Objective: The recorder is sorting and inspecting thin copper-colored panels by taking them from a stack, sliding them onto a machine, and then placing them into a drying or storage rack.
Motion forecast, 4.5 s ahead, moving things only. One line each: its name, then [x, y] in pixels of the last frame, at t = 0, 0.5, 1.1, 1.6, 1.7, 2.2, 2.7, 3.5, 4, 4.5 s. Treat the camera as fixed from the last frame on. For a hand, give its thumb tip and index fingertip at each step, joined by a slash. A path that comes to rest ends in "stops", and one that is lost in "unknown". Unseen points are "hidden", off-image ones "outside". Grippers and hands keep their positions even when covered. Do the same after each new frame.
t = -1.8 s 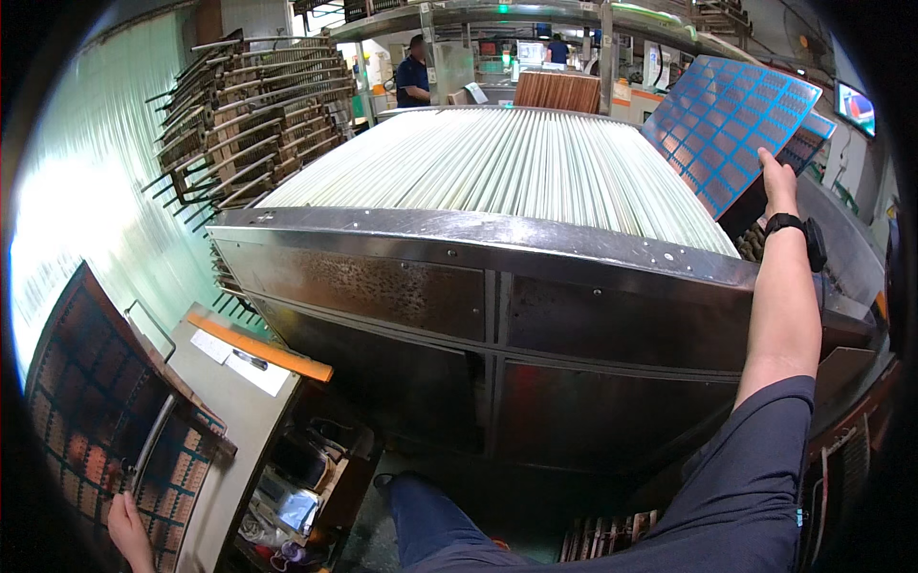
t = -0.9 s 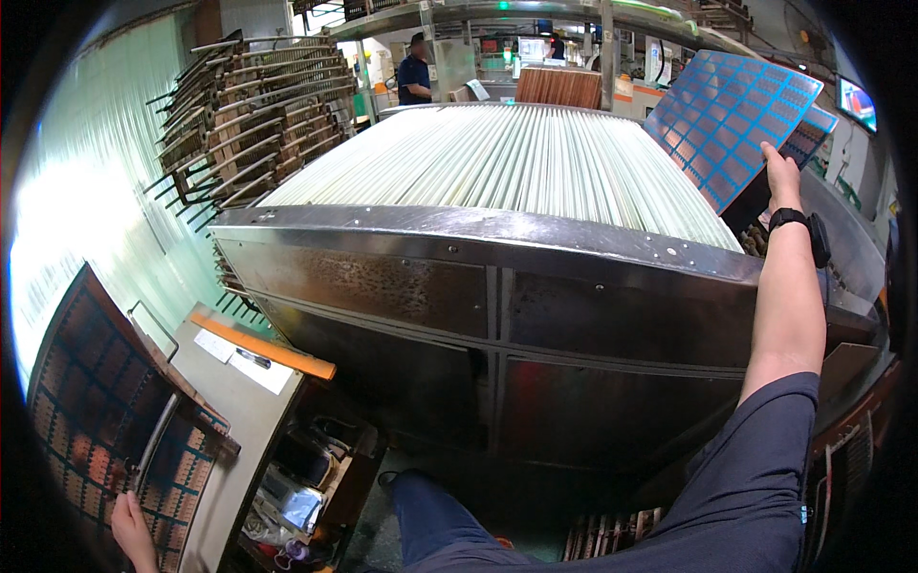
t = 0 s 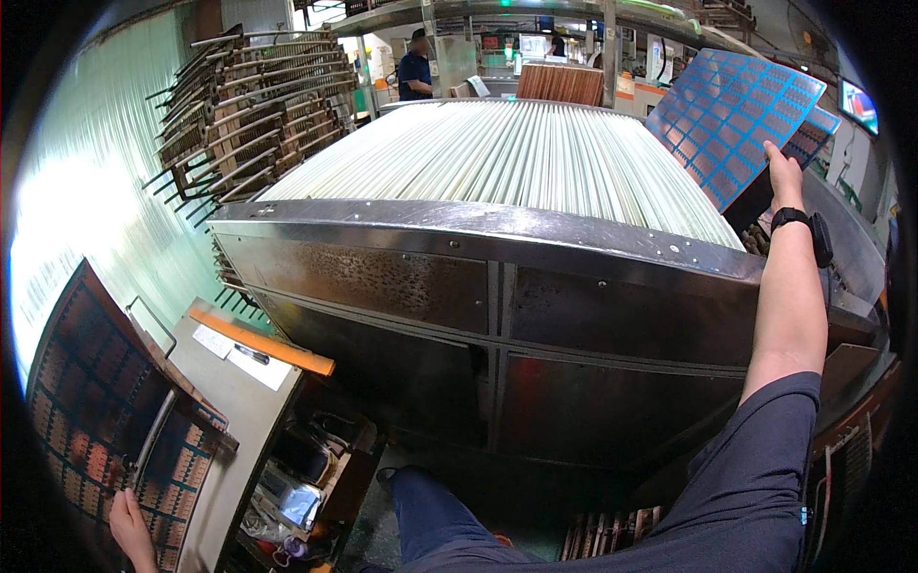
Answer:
pair of copper panels with blue grid: [734, 126] [737, 127] [735, 124] [730, 125] [736, 124] [693, 85] [692, 86] [680, 46] [270, 119] [50, 424]
right hand: [767, 141]/[785, 155] [766, 139]/[784, 154] [767, 141]/[783, 154] [764, 140]/[781, 149] [764, 139]/[775, 144] [720, 117]/[730, 109] [725, 112]/[734, 118] [766, 88]/[757, 84] unknown

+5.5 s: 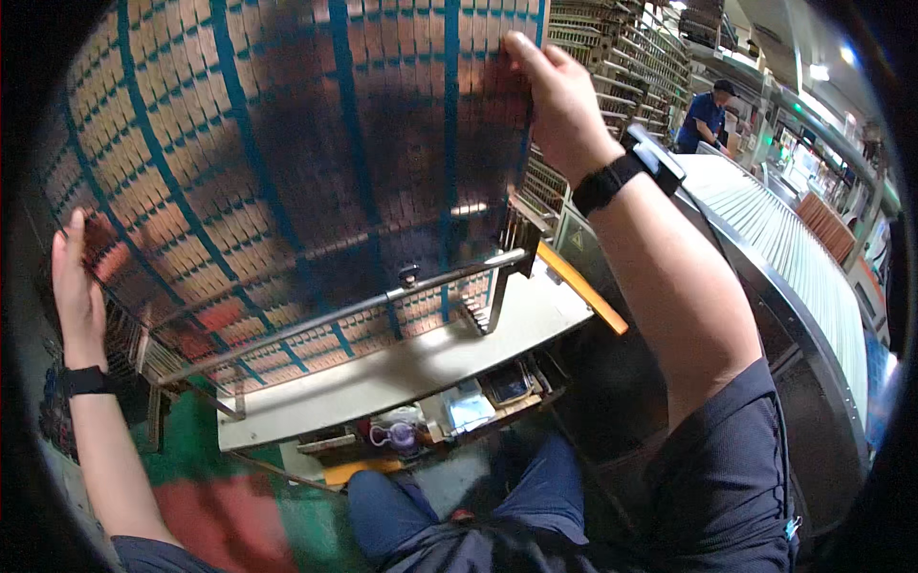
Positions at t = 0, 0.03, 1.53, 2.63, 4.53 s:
pair of copper panels with blue grid: [308, 179] [308, 181] [337, 212] [337, 212] hidden
left hand: [76, 215]/[83, 209] [74, 221]/[80, 213] [302, 311]/[302, 261] [346, 300]/[335, 276] [111, 303]/[118, 292]
right hand: [513, 41]/[504, 53] [509, 46]/[500, 58] [869, 278]/[876, 284] unknown

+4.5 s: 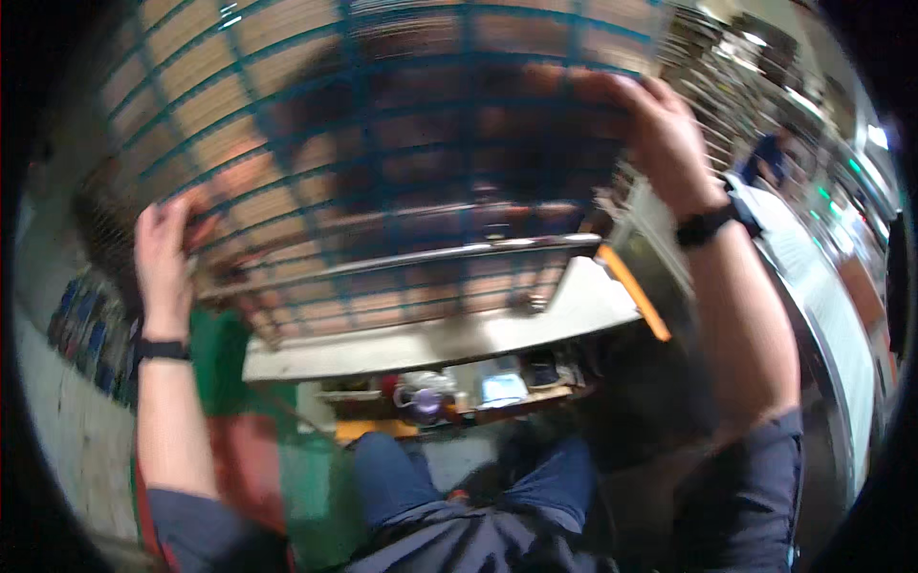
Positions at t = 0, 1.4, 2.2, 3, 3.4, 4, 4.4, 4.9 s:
copper panel with blue grid: [394, 158] [380, 177] stops
left hand: [173, 204]/[183, 195] [495, 254]/[477, 241] [475, 238]/[462, 242] [474, 249]/[456, 243] [474, 248]/[458, 240] [470, 251]/[474, 221] [452, 278]/[463, 247] [212, 367]/[221, 365]
right hand: [620, 78]/[602, 79] [512, 217]/[519, 215] [491, 204]/[503, 206] [486, 233]/[498, 223] [477, 230]/[497, 226] [487, 233]/[507, 236] [496, 251]/[523, 249] [511, 253]/[532, 261]

